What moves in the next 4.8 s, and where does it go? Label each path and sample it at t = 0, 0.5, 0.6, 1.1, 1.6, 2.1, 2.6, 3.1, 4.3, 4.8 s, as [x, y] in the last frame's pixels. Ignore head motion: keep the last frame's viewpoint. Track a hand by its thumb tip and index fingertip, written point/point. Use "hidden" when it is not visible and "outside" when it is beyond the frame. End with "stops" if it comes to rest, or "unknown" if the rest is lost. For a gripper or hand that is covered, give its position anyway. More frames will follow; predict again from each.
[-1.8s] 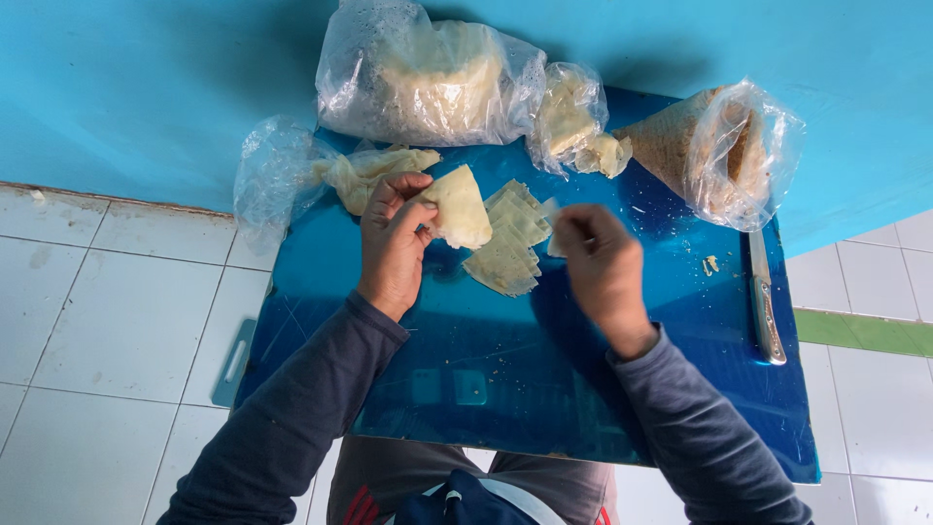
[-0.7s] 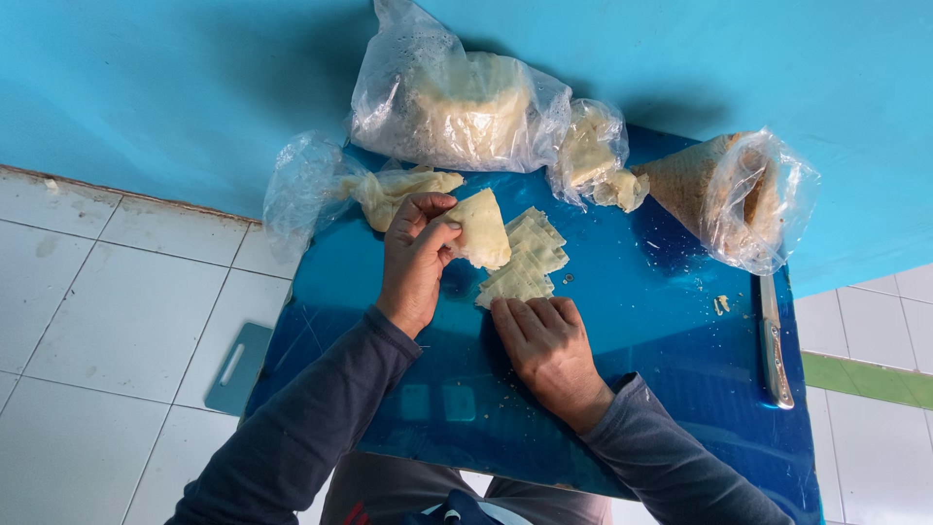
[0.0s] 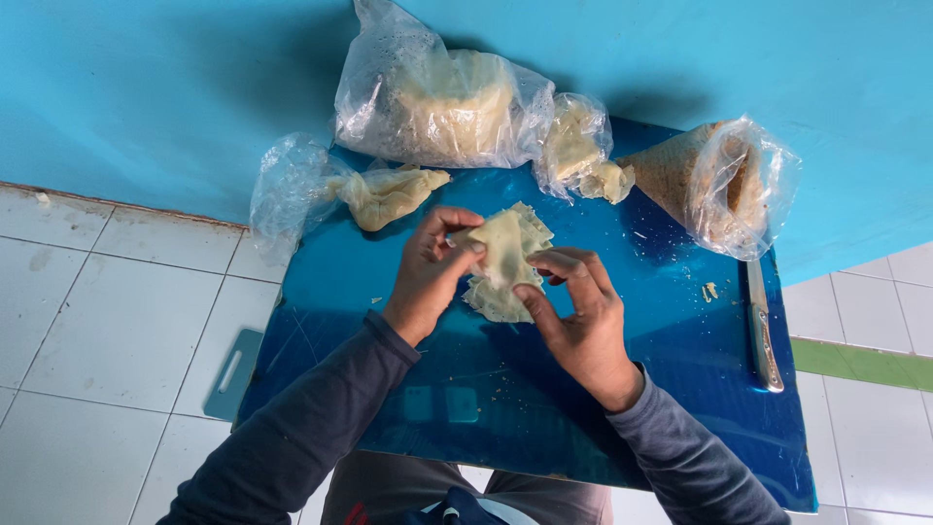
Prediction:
left hand: [480, 246]/[478, 223] [503, 280]/[503, 230] [505, 281]/[502, 231] [511, 280]/[506, 235] [507, 276]/[501, 241] [484, 259]/[484, 227] [507, 297]/[504, 228] [503, 282]/[495, 224] [502, 283]/[500, 241] [509, 293]/[506, 245]
right hand: [517, 291]/[538, 262] [525, 280]/[530, 263] [525, 279]/[528, 267] [530, 282]/[530, 268] [528, 281]/[528, 271] [515, 298]/[515, 267] [523, 287]/[529, 269] [514, 295]/[522, 272] [517, 294]/[524, 278] [520, 292]/[523, 281]

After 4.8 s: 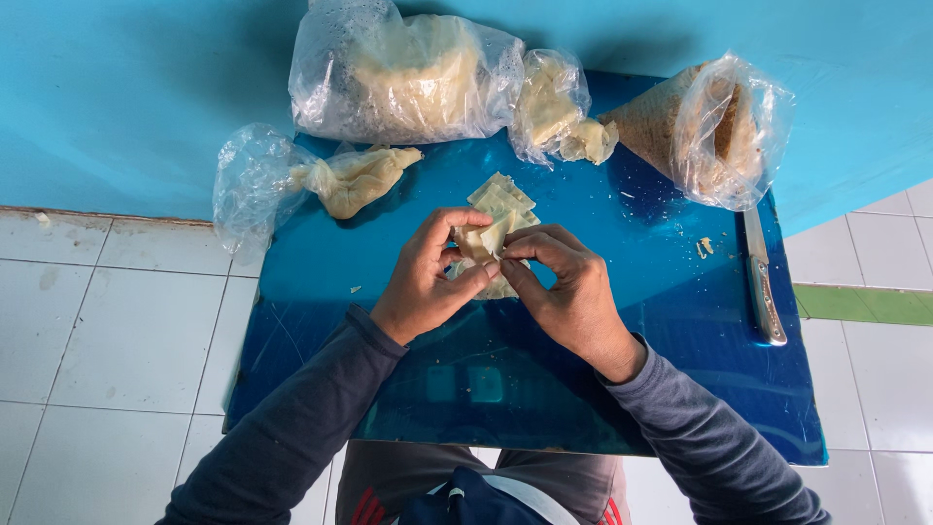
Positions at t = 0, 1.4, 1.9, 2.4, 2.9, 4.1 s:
stack of pale yellow pastry wrappers: [483, 241] [486, 247] [486, 250] [478, 244] [469, 243] [436, 207]
thin translucent pastry wrapper: hidden [503, 261] [503, 264] [506, 244] [507, 253] [514, 245]
left hand: [495, 271]/[487, 221] [487, 264]/[482, 220] [488, 265]/[483, 223] [487, 261]/[476, 220] [480, 248]/[464, 213] [427, 194]/[413, 173]
right hand: [505, 268]/[507, 257] [523, 245]/[520, 244] [515, 253]/[529, 246] [535, 238]/[529, 217] [525, 236]/[508, 223] [515, 253]/[520, 242]

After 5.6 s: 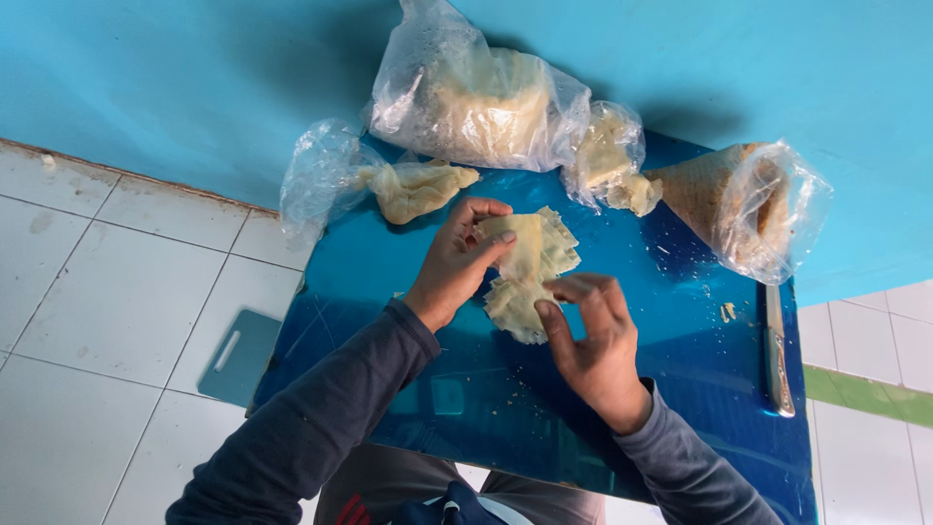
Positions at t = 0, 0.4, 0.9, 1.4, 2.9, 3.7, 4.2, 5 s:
stack of pale yellow pastry wrappers: [516, 244] [532, 261] [529, 258] [522, 261] [495, 214] [501, 218] [532, 256] [520, 262]
thin translucent pastry wrapper: hidden hidden hidden [538, 274] [517, 305] [519, 309] [515, 324] [515, 324]
left hand: [511, 234]/[507, 212] [528, 281]/[542, 241] [535, 283]/[538, 242] [528, 284]/[530, 249] [475, 221]/[460, 189] [481, 227]/[468, 193] [521, 269]/[514, 235] [531, 280]/[522, 239]
right hand: [539, 302]/[552, 284] [539, 292]/[559, 266] [545, 294]/[551, 280] [551, 290]/[552, 279] [520, 343]/[513, 309] [512, 355]/[504, 322] [532, 310]/[560, 275] [532, 310]/[547, 274]

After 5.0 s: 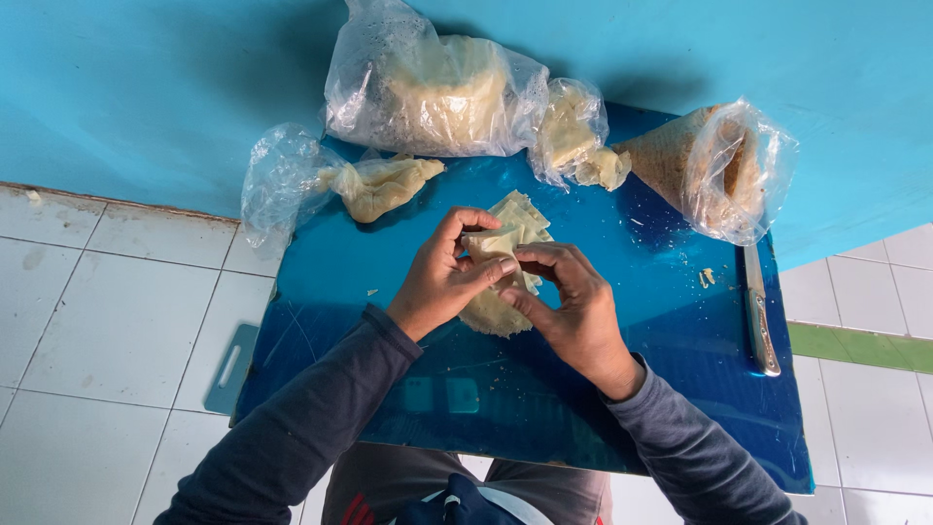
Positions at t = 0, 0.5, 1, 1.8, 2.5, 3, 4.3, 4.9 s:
stack of pale yellow pastry wrappers: [494, 249] [494, 250] [497, 251] [482, 258] [450, 220] [458, 223] [491, 243] [505, 250]
thin translucent pastry wrapper: hidden hidden [515, 259] [529, 254] [536, 262] [494, 308] [489, 323] [489, 323]
left hand: [508, 267]/[495, 227] [509, 274]/[497, 229] [513, 284]/[501, 232] [482, 253]/[472, 220] [436, 209]/[422, 183] [445, 214]/[432, 188] [481, 236]/[469, 210] [504, 268]/[506, 226]
right hand: [509, 295]/[521, 259] [526, 275]/[527, 250] [535, 267]/[531, 256] [548, 249]/[542, 242] [543, 268]/[549, 259] [502, 344]/[494, 312] [503, 313]/[517, 282] [516, 295]/[536, 262]

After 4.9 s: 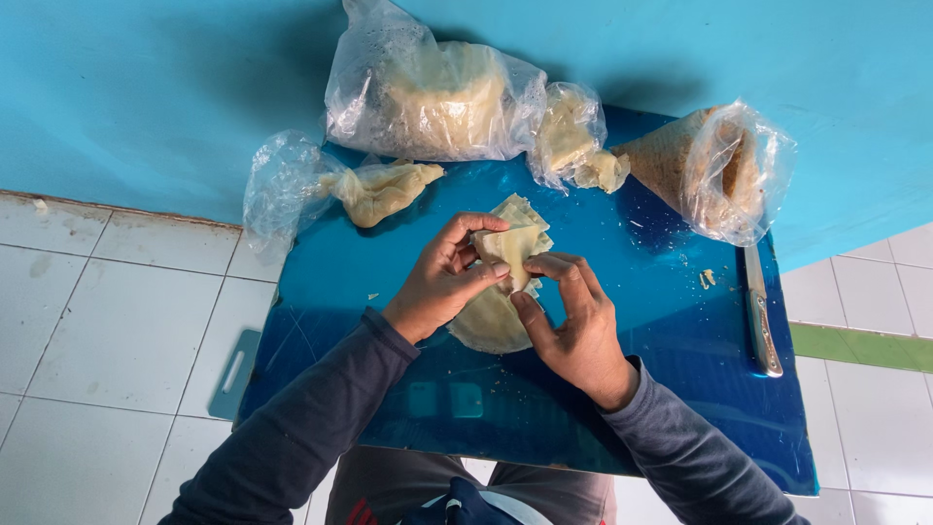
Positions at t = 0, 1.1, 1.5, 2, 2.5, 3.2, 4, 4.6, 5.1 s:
stack of pale yellow pastry wrappers: [504, 252] [492, 263] [493, 269] [481, 258] [458, 223] [470, 223] [476, 225] [481, 227] [514, 263]
thin translucent pastry wrapper: hidden [527, 257] [530, 260] [551, 247] [612, 230] [530, 286] [491, 325] [488, 324] [493, 339]
left hand: [504, 270]/[505, 229] [484, 264]/[481, 233] [482, 268]/[481, 241] [457, 250]/[457, 223] [437, 219]/[431, 192] [450, 219]/[443, 194] [458, 221]/[451, 195] [462, 224]/[456, 199] [509, 281]/[511, 246]
right hand: [516, 297]/[535, 265] [546, 262]/[541, 247] [541, 261]/[535, 247] [577, 239]/[568, 230] [625, 212]/[616, 205] [544, 280]/[544, 267] [504, 362]/[489, 323] [481, 363]/[480, 334] [518, 299]/[540, 271]

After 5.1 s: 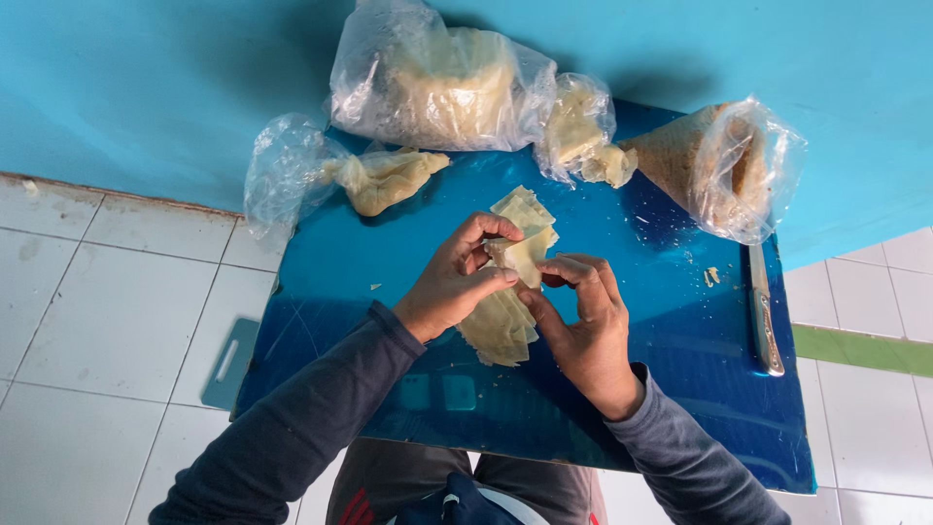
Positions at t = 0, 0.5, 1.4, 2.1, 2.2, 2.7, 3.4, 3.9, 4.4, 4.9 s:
stack of pale yellow pastry wrappers: [519, 257] [508, 258] [486, 245] [473, 223] [476, 222] [476, 222] [487, 234] [516, 264] [507, 266] [505, 271]
thin translucent pastry wrapper: hidden [527, 272] [564, 258] [496, 323] [497, 321] [493, 331] [485, 344] stops
left hand: [513, 274]/[515, 239] [516, 273]/[509, 242] [468, 233]/[461, 209] [452, 214]/[442, 192] [455, 213]/[444, 190] [457, 214]/[446, 192] [473, 226]/[463, 202] [517, 282]/[519, 246] [506, 281]/[507, 248] [524, 288]/[515, 252]
right hand: [522, 293]/[546, 265] [542, 286]/[545, 273] [605, 255]/[595, 240] [508, 359]/[493, 318] [504, 367]/[488, 324] [495, 383]/[477, 345] [508, 342]/[508, 321] [523, 299]/[553, 264] [519, 308]/[536, 274] [549, 283]/[543, 274]

